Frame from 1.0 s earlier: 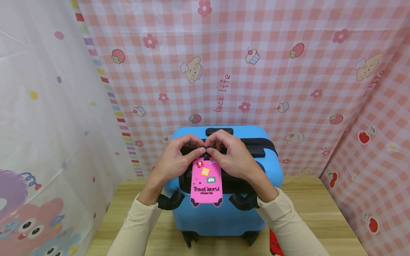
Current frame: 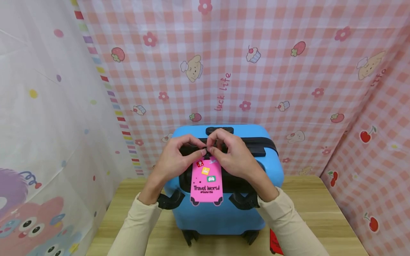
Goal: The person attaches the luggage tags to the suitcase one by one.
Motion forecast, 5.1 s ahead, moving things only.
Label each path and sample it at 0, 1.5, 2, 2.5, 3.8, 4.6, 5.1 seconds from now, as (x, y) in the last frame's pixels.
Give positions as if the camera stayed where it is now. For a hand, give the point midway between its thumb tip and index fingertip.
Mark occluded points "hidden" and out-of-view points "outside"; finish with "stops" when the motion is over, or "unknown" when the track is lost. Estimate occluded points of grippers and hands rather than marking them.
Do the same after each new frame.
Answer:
left hand: (204, 148) (201, 148) (193, 148) stops
right hand: (207, 147) (206, 144) (206, 145) (224, 143) (280, 146) (288, 165) (286, 183)

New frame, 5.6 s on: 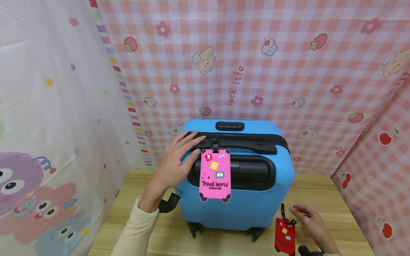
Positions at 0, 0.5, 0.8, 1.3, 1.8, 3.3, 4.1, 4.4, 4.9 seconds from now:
red luggage tag: (285, 236) (285, 236) (285, 237) (286, 238) (284, 236) (284, 237) (285, 232) (287, 229) (290, 221)
right hand: (287, 201) (285, 210) (283, 214) (283, 219) (284, 219) (281, 219) (283, 213) (285, 210) (288, 202)

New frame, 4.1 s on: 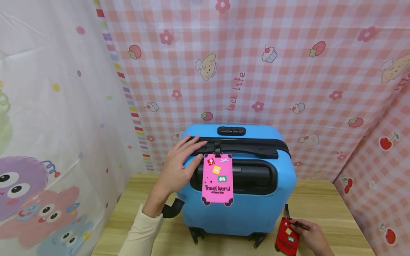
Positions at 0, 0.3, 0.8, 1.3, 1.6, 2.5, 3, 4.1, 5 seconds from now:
red luggage tag: (288, 237) (290, 234) (293, 225) (294, 217) (296, 209) (301, 195) (304, 190) (317, 181) (295, 183)
right hand: (285, 218) (287, 215) (290, 207) (293, 197) (295, 190) (303, 176) (305, 170) (316, 158) (295, 160)

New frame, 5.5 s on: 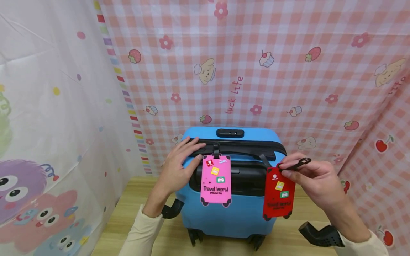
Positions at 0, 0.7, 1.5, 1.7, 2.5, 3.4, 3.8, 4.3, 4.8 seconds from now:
red luggage tag: (279, 193) (267, 199) (256, 191) (254, 191) stops
right hand: (278, 169) (264, 176) (254, 171) (252, 169) (242, 164) stops

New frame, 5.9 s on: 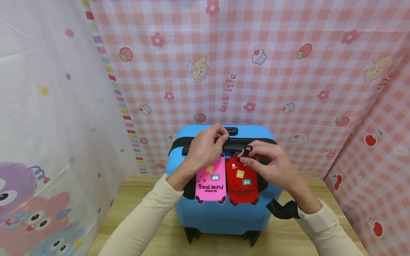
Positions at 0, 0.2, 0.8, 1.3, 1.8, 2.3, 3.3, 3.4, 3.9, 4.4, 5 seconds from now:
red luggage tag: (242, 181) (243, 180) (242, 180) (240, 177) (237, 176) stops
right hand: (239, 160) (239, 160) (235, 157) (236, 156) (231, 153) (230, 151) (231, 153) (231, 152) (234, 143) stops

